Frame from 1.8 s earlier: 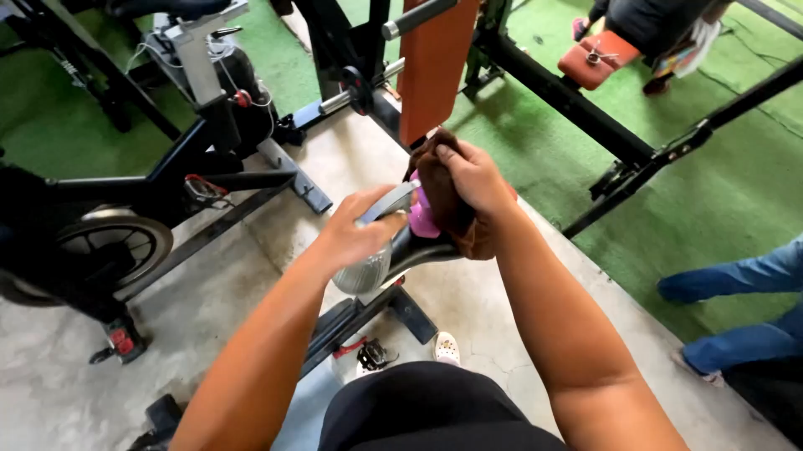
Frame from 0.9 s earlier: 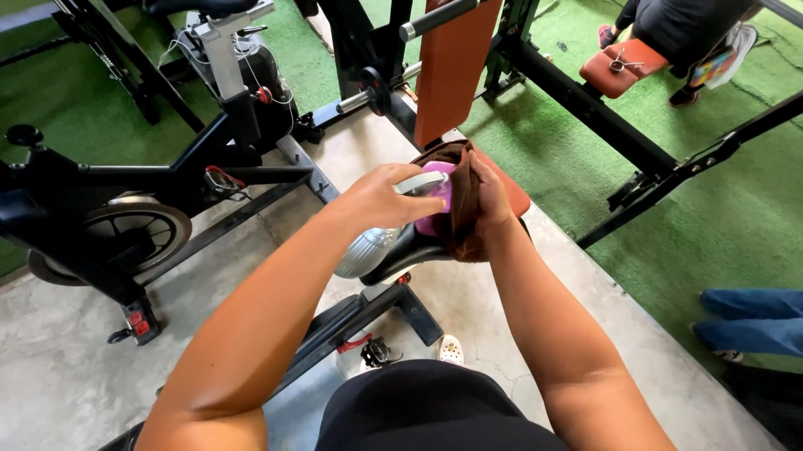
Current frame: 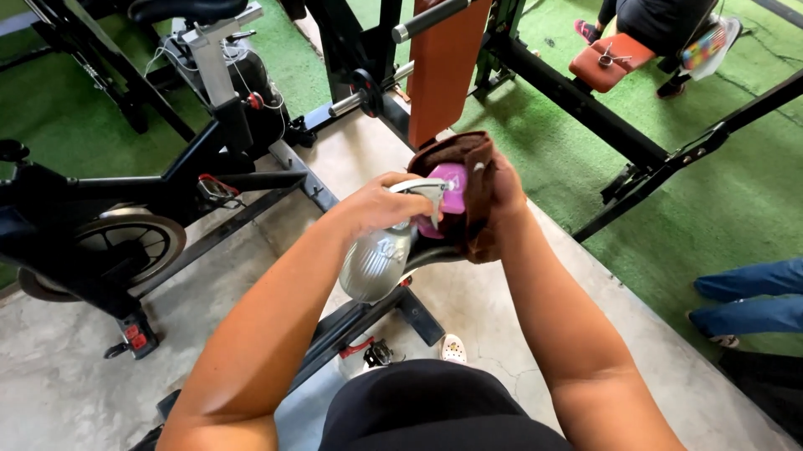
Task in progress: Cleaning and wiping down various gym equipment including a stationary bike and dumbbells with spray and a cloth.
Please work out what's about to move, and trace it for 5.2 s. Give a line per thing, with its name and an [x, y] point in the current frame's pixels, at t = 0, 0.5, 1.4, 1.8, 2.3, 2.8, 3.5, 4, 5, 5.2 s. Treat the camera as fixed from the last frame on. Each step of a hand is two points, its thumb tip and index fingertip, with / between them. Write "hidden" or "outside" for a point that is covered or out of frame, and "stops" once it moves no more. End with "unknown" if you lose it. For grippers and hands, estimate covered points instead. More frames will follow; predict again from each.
clear grey spray bottle: [384, 246] [385, 241] [397, 267] [396, 250] [381, 244] [388, 241] [375, 246] [393, 242] [402, 247] [407, 264]
brown cloth: [474, 190] [456, 195] [444, 194] [464, 196] [507, 179] [477, 232] [457, 249] [456, 264] [457, 215] [457, 174]
pink dumbbell: [443, 198] [429, 210] [435, 211] [438, 212] [435, 198] [444, 195] [442, 201] [430, 199] [435, 222] [451, 206]
left hand: [432, 210]/[438, 212] [429, 191]/[429, 197] [416, 235]/[414, 199] [416, 231]/[435, 177] [400, 219]/[421, 174] [412, 221]/[433, 175] [394, 234]/[419, 210] [410, 231]/[430, 196] [419, 224]/[428, 202] [426, 249]/[448, 223]
right hand: [485, 138]/[457, 141] [446, 158]/[437, 148] [435, 193]/[425, 176] [455, 156]/[445, 145] [519, 161]/[512, 164] [462, 256]/[472, 225] [441, 224]/[420, 192] [427, 228]/[411, 202] [448, 171]/[444, 162] [476, 153]/[461, 155]

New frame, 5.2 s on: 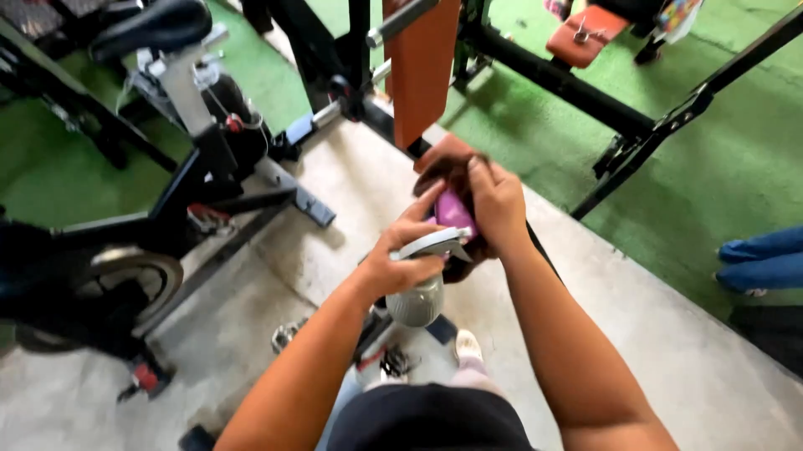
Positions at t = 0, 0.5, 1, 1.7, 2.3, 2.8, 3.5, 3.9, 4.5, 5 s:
clear grey spray bottle: [418, 282] [414, 279] [465, 302] outside outside outside outside outside outside outside
brown cloth: [454, 182] [466, 258] [467, 241] [454, 397] outside outside outside outside outside outside
pink dumbbell: [453, 215] [460, 225] [454, 219] [385, 388] outside outside outside outside outside outside
left hand: [435, 263]/[453, 235] [426, 260]/[454, 235] [473, 280]/[476, 250] outside outside outside outside outside outside outside
right hand: [471, 159]/[456, 162] [433, 249]/[439, 219] [447, 231]/[431, 223] [395, 396]/[374, 382] outside outside outside outside outside outside

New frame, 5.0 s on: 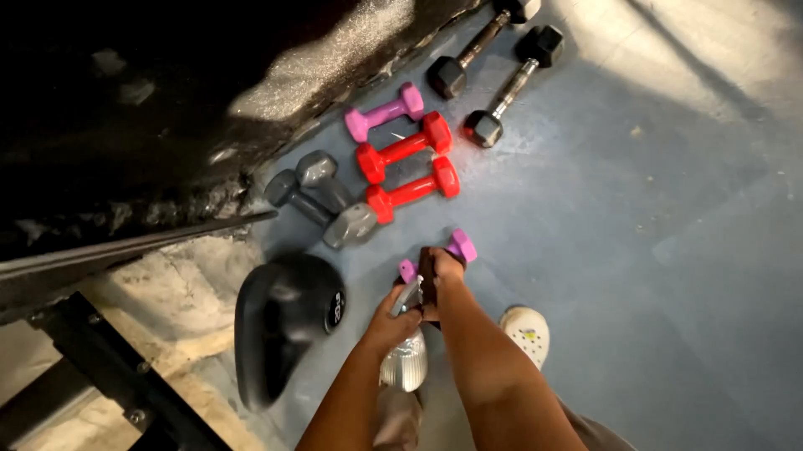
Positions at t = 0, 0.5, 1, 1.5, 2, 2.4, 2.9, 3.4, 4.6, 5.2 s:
clear grey spray bottle: [404, 345] [406, 410] outside hidden hidden hidden outside outside outside hidden
brown cloth: [428, 276] [431, 312] outside hidden hidden hidden outside outside outside hidden
pink dumbbell: [438, 259] [433, 237] [433, 237] [433, 237] [433, 237] [433, 237] [433, 237] [433, 237] hidden hidden
left hand: [419, 315]/[412, 289] [409, 370]/[395, 338] outside unknown
right hand: [431, 247]/[428, 252] [444, 308]/[433, 298] outside unknown

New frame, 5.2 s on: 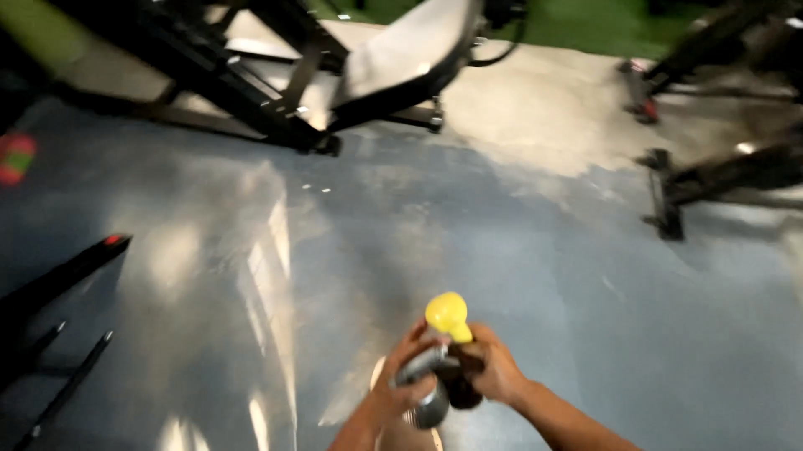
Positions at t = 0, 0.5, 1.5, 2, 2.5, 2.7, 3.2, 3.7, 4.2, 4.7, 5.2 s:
clear grey spray bottle: [425, 391] [562, 196] outside outside outside outside outside outside outside outside outside
brown cloth: [463, 376] [580, 228] outside outside outside outside outside outside outside outside outside
yellow dumbbell: [453, 322] [597, 184] outside outside outside outside outside outside outside outside outside
left hand: [428, 382]/[442, 345] [572, 196]/[618, 174] outside outside outside outside outside outside outside outside outside
right hand: [459, 363]/[450, 352] [578, 223]/[580, 202] outside outside outside outside outside outside outside outside outside

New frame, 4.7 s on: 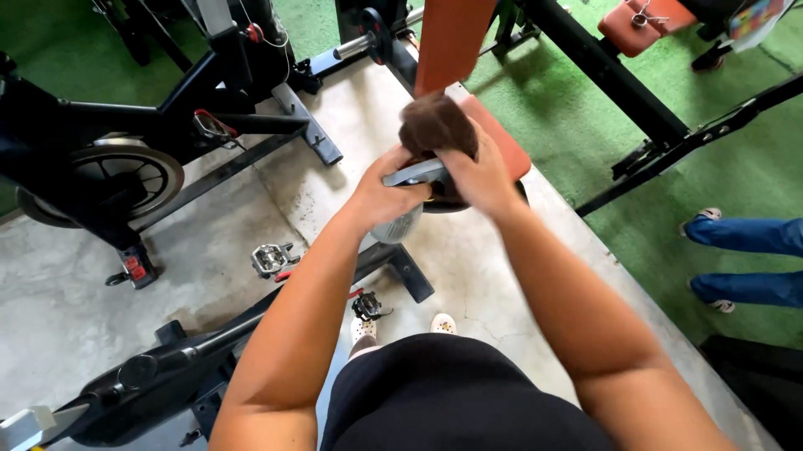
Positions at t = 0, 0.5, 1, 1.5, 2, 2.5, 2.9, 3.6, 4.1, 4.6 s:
clear grey spray bottle: [400, 205] [373, 222] [351, 185] [356, 175] [358, 183] [392, 224] [372, 227] [409, 236] [452, 240] [450, 216]
brown cloth: [438, 129] [447, 115] [450, 118] [451, 118] [453, 117] [421, 134] [450, 112] [465, 105] [414, 138] [460, 78]
yellow dumbbell: [437, 163] [426, 163] [424, 164] [424, 168] [424, 165] [427, 177] [427, 150] [437, 156] [438, 174] [446, 133]
left hand: [426, 189]/[435, 148] [404, 193]/[413, 167] [412, 159]/[410, 139] [425, 173]/[411, 148] [417, 169]/[409, 144] [411, 211]/[427, 170] [416, 218]/[425, 167] [445, 229]/[437, 165] [465, 223]/[450, 191] [463, 188]/[458, 167]
right hand: [439, 146]/[436, 119] [446, 112]/[439, 106] [445, 119]/[435, 113] [447, 119]/[438, 112] [448, 119]/[438, 112] [424, 154]/[423, 120] [444, 117]/[439, 108] [471, 89]/[446, 92] [419, 142]/[408, 138] [460, 84]/[439, 71]

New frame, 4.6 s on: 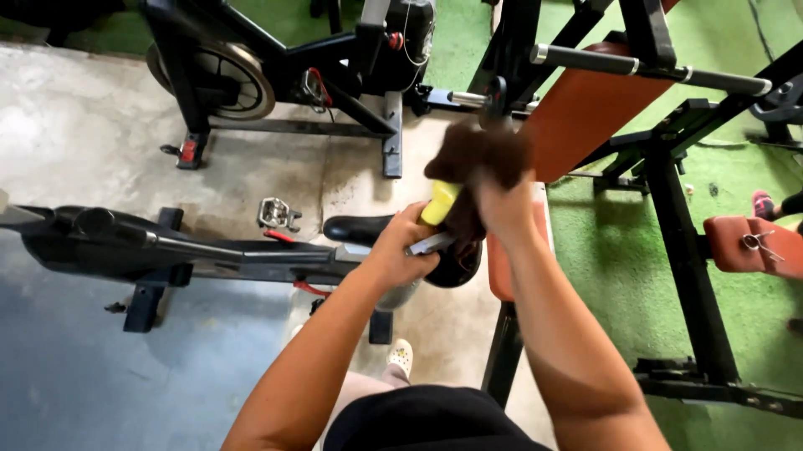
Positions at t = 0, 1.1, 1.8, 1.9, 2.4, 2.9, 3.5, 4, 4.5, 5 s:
clear grey spray bottle: [404, 274] [400, 266] [369, 263] [367, 261] [352, 262] [366, 263] [345, 273] [344, 250] [371, 256] [373, 268]
brown cloth: [478, 160] [655, 201] [457, 186] [449, 178] [427, 216] [411, 186] [423, 227] [422, 201] [439, 230] [416, 163]
yellow dumbbell: [443, 200] [454, 232] [427, 226] [424, 224] [441, 226] [434, 221] [440, 219] [437, 197] [429, 200] [406, 214]
left hand: [433, 258]/[441, 237] [425, 256]/[431, 245] [385, 269]/[406, 248] [385, 266]/[405, 247] [385, 259]/[402, 245] [388, 265]/[407, 246] [368, 269]/[387, 251] [364, 245]/[394, 201] [388, 248]/[419, 197] [389, 251]/[385, 162]
right hand: [475, 166]/[463, 143] [722, 197]/[661, 177] [461, 185]/[475, 173] [455, 189]/[471, 176] [427, 259]/[423, 212] [416, 186]/[429, 180] [419, 234]/[425, 199] [419, 209]/[429, 185] [425, 242]/[436, 211] [418, 191]/[429, 173]

